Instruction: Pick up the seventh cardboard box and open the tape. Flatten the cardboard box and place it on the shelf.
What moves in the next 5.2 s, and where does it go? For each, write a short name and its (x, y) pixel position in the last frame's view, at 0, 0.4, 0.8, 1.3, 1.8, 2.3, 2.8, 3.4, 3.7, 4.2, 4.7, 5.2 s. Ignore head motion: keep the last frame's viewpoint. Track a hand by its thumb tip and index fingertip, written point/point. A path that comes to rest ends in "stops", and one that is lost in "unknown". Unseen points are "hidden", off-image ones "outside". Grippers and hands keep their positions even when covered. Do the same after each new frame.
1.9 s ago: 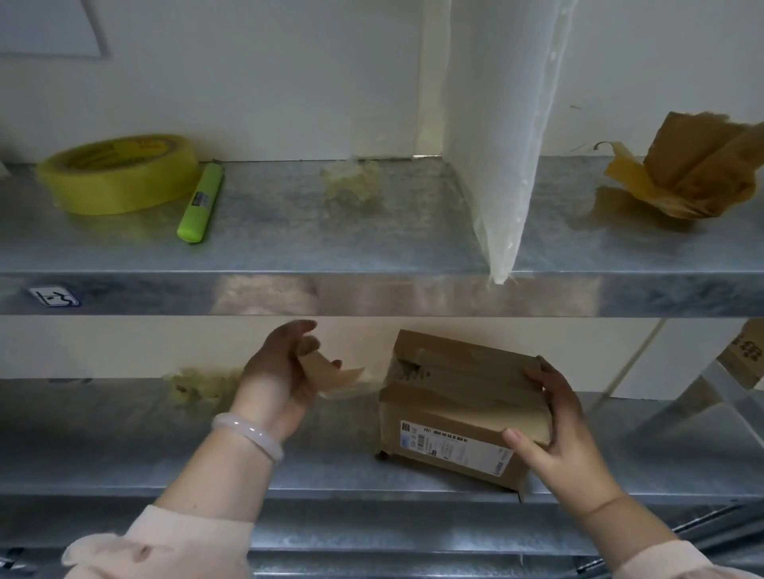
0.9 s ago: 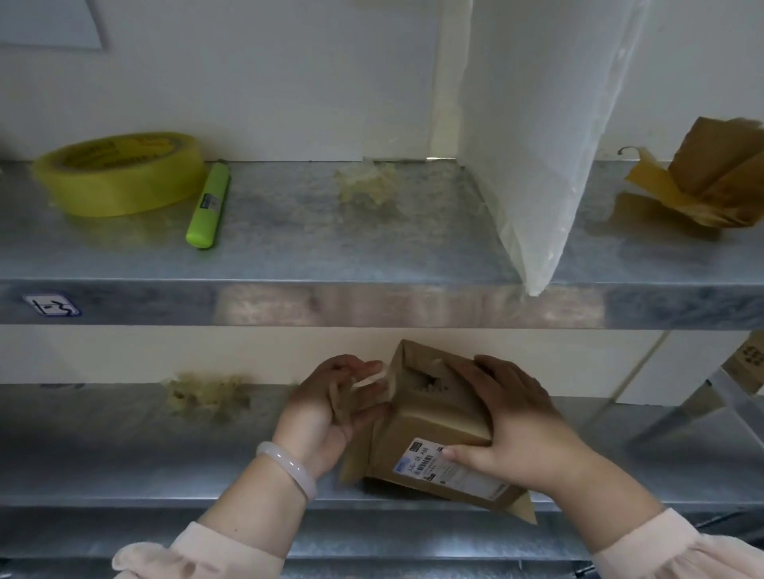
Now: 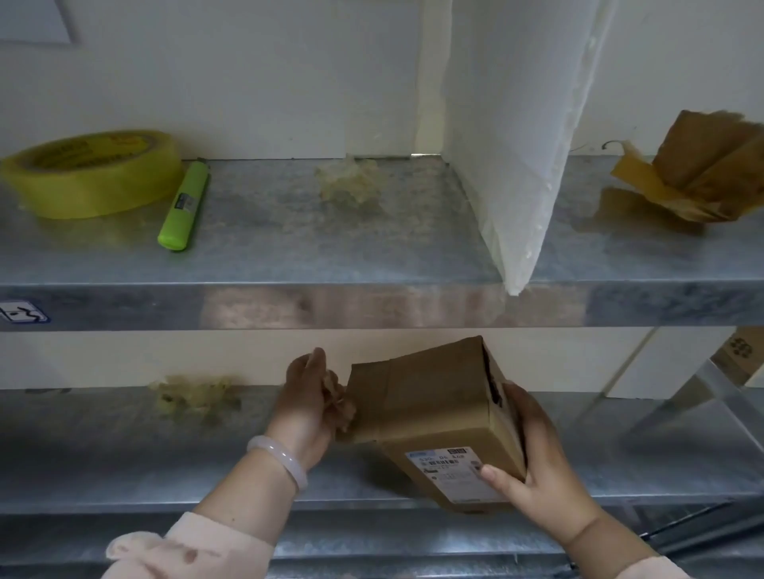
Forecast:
small brown cardboard box: (439, 420) (414, 420) (380, 429) (361, 433) (388, 429) (388, 431) (390, 436) (391, 443) (386, 438) (374, 442) (378, 446) (386, 443)
strip of packing tape: (339, 408) (341, 379) (255, 388) (207, 389) (219, 390) (252, 383) (251, 393) (245, 389) stops
left hand: (320, 351)/(332, 361) (340, 383)/(335, 345) (255, 393)/(273, 383) (179, 390)/(193, 385) (209, 379)/(219, 363) (236, 370)/(242, 364) (248, 385)/(239, 371) (328, 376)/(331, 376) (321, 360)/(321, 373) (313, 367)/(309, 385) (339, 395)/(311, 358) (315, 381)/(305, 350)
right hand: (478, 460)/(510, 379) (436, 464)/(462, 368) (400, 465)/(414, 374) (372, 472)/(384, 378) (460, 411)/(464, 378) (460, 424)/(462, 397) (460, 436)/(467, 407) (467, 444)/(476, 425) (476, 454)/(492, 443) (465, 518)/(447, 522) (426, 454)/(400, 432) (426, 448)/(427, 429)

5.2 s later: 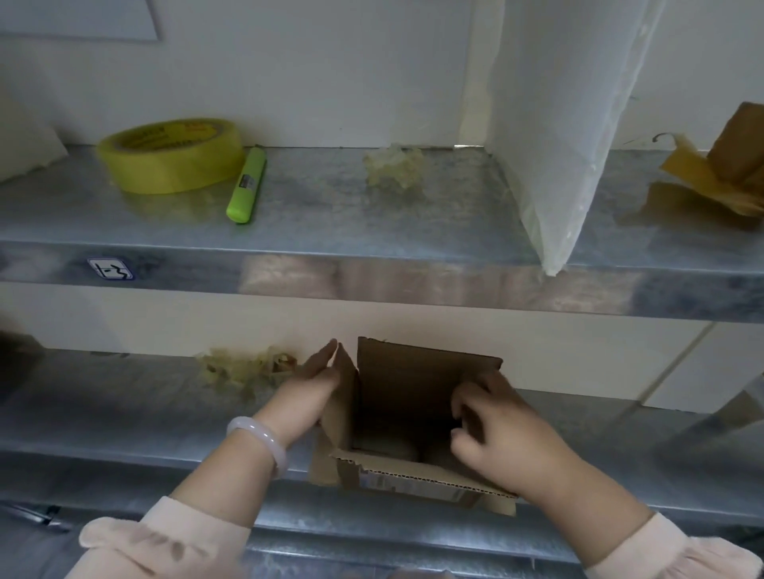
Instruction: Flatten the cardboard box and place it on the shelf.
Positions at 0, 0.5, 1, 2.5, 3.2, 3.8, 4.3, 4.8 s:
small brown cardboard box: (412, 424) (423, 428) (425, 438) (455, 459) (455, 467) (165, 499) outside outside
left hand: (348, 360)/(340, 331) (308, 403)/(328, 391) (370, 402)/(372, 385) (446, 477)/(438, 434) (432, 475)/(390, 425) (117, 525)/(56, 460) outside outside
right hand: (451, 431)/(453, 415) (531, 419)/(528, 367) (507, 484)/(495, 460) (463, 482)/(473, 448) (499, 474)/(512, 422) (230, 497)/(228, 419) outside outside

